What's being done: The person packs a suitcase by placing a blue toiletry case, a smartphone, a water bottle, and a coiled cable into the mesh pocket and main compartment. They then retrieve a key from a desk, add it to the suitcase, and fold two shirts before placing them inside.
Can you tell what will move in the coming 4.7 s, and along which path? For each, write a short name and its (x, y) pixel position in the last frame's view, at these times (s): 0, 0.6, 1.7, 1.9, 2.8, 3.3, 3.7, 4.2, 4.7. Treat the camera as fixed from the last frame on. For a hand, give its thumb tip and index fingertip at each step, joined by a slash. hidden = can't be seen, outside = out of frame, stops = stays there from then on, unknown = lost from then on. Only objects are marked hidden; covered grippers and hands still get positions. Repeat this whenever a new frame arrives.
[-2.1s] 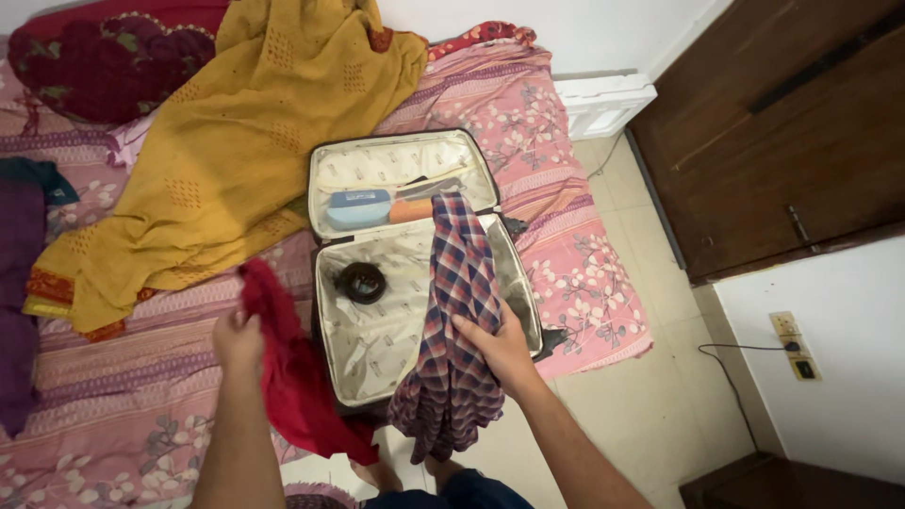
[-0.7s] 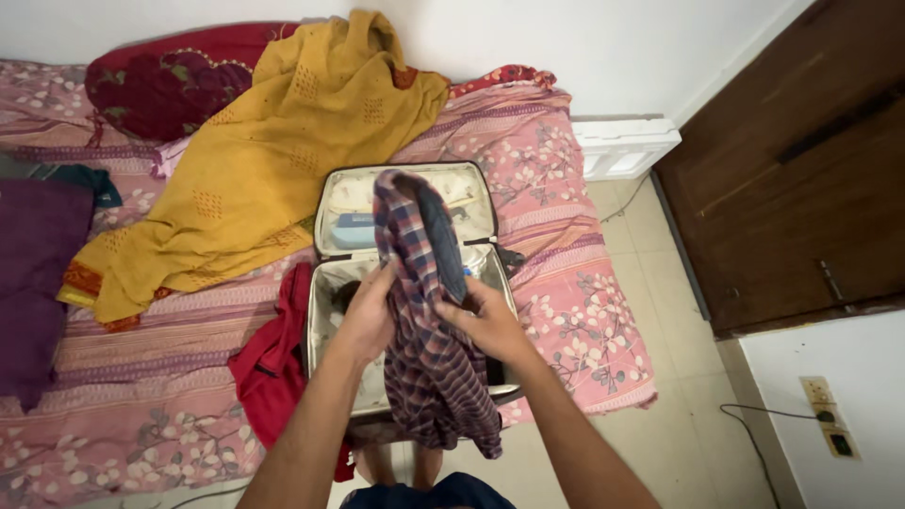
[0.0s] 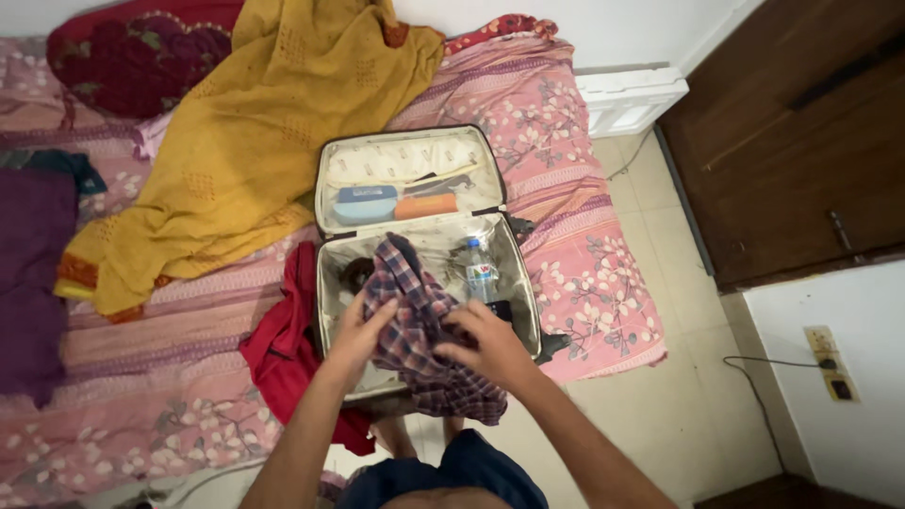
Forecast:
plaid shirt: (421, 332) (429, 338) (417, 304) (423, 240) (463, 35) (422, 171) (392, 225) (384, 246) (403, 225)
left hand: (394, 301)/(389, 279) (392, 296)/(410, 289) (320, 230)/(321, 213) (334, 180)/(317, 167) outside/(349, 3) (330, 144)/(316, 137) (312, 204)/(289, 215) (358, 237)/(345, 243) (369, 227)/(363, 213)
right hand: (451, 339)/(451, 324) (444, 330)/(446, 288) (486, 226)/(498, 212) (509, 176)/(532, 175) outside (453, 109)/(472, 95) (429, 156)/(459, 165) (394, 237)/(408, 216) (366, 269)/(361, 211)

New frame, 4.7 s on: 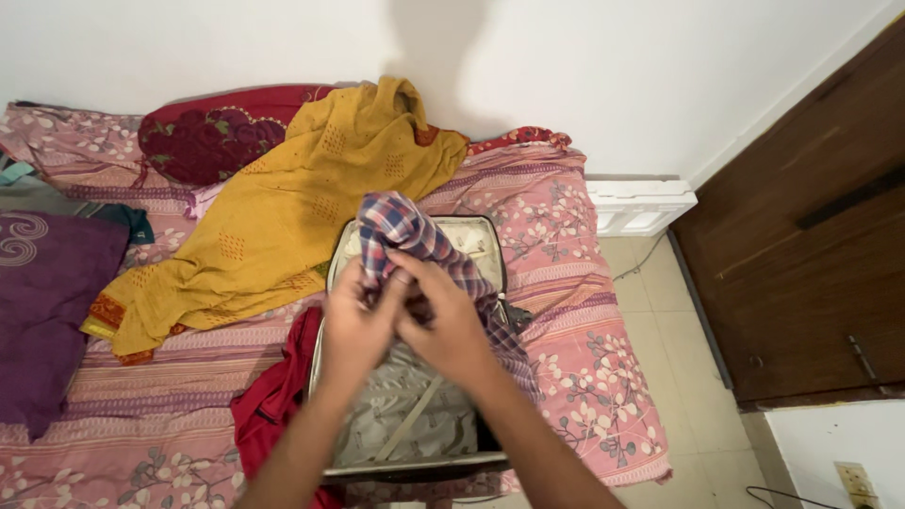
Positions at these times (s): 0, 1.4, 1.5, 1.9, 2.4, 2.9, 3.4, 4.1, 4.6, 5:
plaid shirt: (431, 276) (463, 267) (464, 269) (485, 293) (484, 398) (464, 375) (450, 400) (476, 433) (470, 408) (459, 414)
left hand: (402, 275)/(399, 262) (385, 325)/(391, 305) (377, 317)/(377, 292) (434, 352)/(439, 321) (460, 388)/(462, 346) (441, 332)/(440, 304) (393, 308)/(412, 315) (456, 377)/(461, 378) (441, 400)/(440, 391) (447, 412)/(444, 394)
right hand: (395, 311)/(397, 260) (483, 253)/(483, 232) (483, 252)/(484, 227) (500, 198)/(499, 192) (510, 280)/(499, 281) (499, 344)/(478, 338) (485, 407)/(481, 377) (485, 382)/(475, 362) (497, 365)/(518, 331) (479, 389)/(488, 364)

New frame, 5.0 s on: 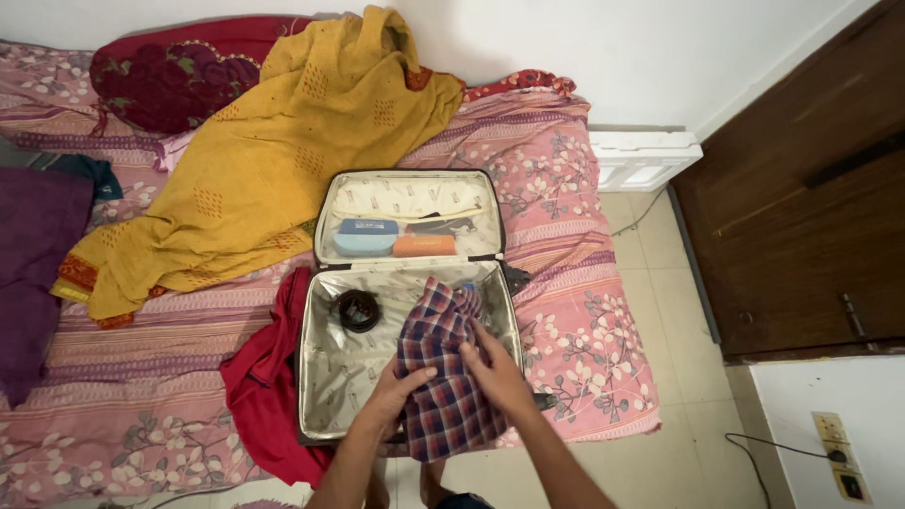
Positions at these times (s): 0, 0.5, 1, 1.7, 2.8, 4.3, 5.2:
plaid shirt: (445, 370) (444, 361) (450, 356) (421, 382) (452, 284) (465, 271) (465, 271)
left hand: (433, 370)/(430, 351) (420, 357)/(431, 357) (411, 352)/(419, 359) (391, 368)/(405, 377) (433, 265)/(416, 265) (452, 242)/(442, 216) (451, 238)/(436, 217)
right hand: (465, 346)/(474, 321) (487, 339)/(458, 353) (467, 361)/(494, 318) (452, 375)/(439, 380) (480, 269)/(493, 275) (463, 255)/(470, 228) (461, 254)/(469, 227)

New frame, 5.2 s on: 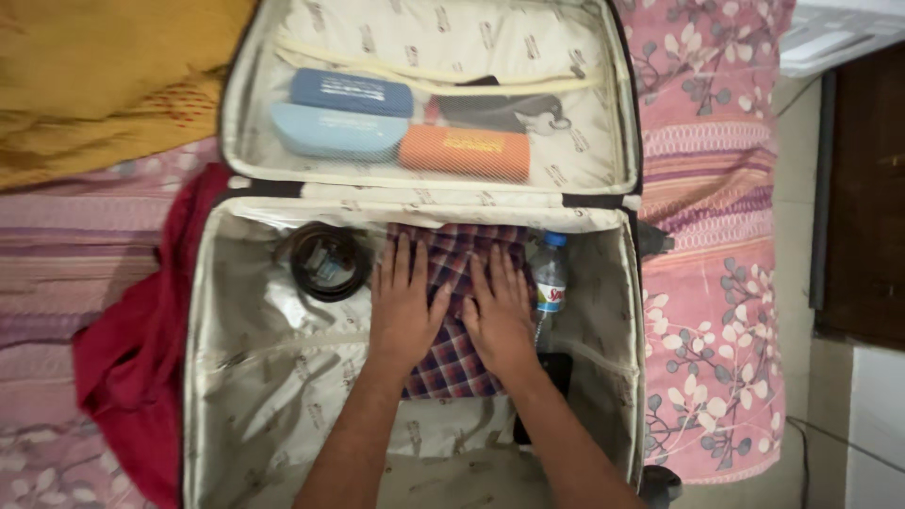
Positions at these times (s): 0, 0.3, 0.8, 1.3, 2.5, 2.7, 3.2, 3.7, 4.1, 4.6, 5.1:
red polo shirt: (139, 361) (139, 361) (139, 361) (99, 410) hidden hidden hidden hidden hidden hidden hidden
left hand: (449, 284)/(419, 243) (381, 292)/(354, 258) (229, 295)/(182, 261) (102, 322)/(109, 313) unknown
right hand: (467, 302)/(478, 256) (472, 332)/(482, 290) (429, 388)/(439, 338) (380, 443)/(392, 384) unknown

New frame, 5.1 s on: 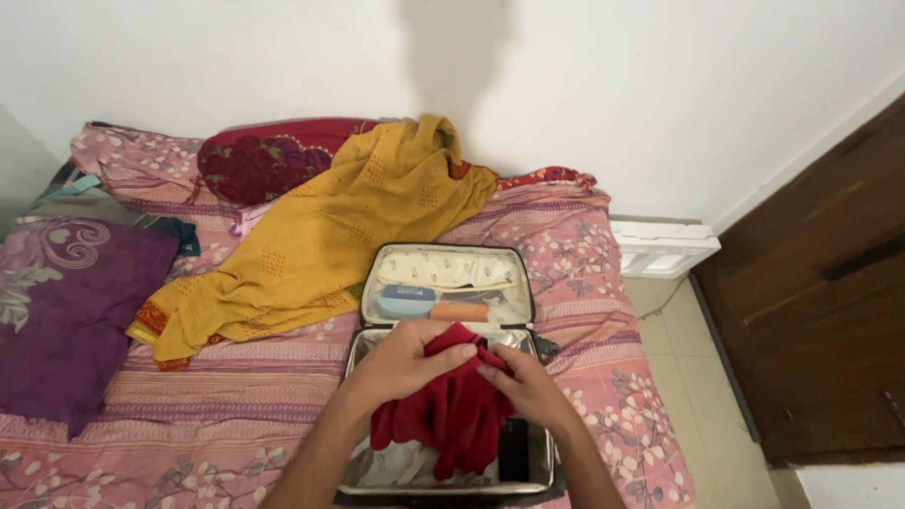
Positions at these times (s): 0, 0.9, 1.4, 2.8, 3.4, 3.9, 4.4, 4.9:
red polo shirt: (450, 399) (464, 359) (509, 328) (467, 294) (455, 310) (462, 293) (461, 302) (467, 315)
left hand: (467, 350)/(474, 351) (398, 329)/(393, 308) (423, 308)/(424, 305) (382, 287)/(369, 274) (361, 270)/(346, 275) (435, 267)/(441, 287) (447, 287)/(455, 277) (454, 291)/(468, 270)
right hand: (477, 370)/(473, 359) (504, 299)/(496, 300) (534, 268)/(523, 270) (565, 253)/(568, 238) (547, 259)/(550, 248) (477, 271)/(484, 256) (462, 316)/(452, 279) (490, 304)/(506, 284)

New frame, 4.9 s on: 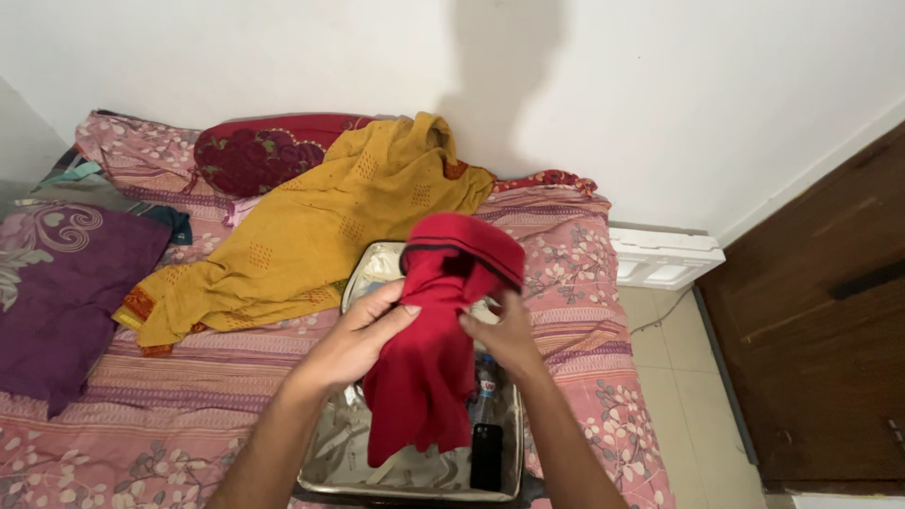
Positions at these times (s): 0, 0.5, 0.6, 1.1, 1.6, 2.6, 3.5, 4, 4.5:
red polo shirt: (436, 332) (435, 326) (446, 321) (473, 292) (471, 275) (502, 297) (458, 375) (449, 375) (457, 351)
left hand: (414, 310)/(432, 288) (416, 317)/(424, 282) (423, 341)/(420, 292) (380, 316)/(384, 306) (353, 276)/(362, 271) (459, 324)/(473, 312) (399, 289)/(436, 289) (386, 271)/(434, 285) (445, 336)/(420, 310)
right hand: (464, 320)/(483, 299) (462, 299)/(460, 278) (471, 288)/(473, 264) (520, 262)/(532, 227) (520, 264)/(533, 220) (543, 185)/(546, 166) (538, 293)/(484, 303) (487, 365)/(489, 328) (496, 319)/(500, 295)

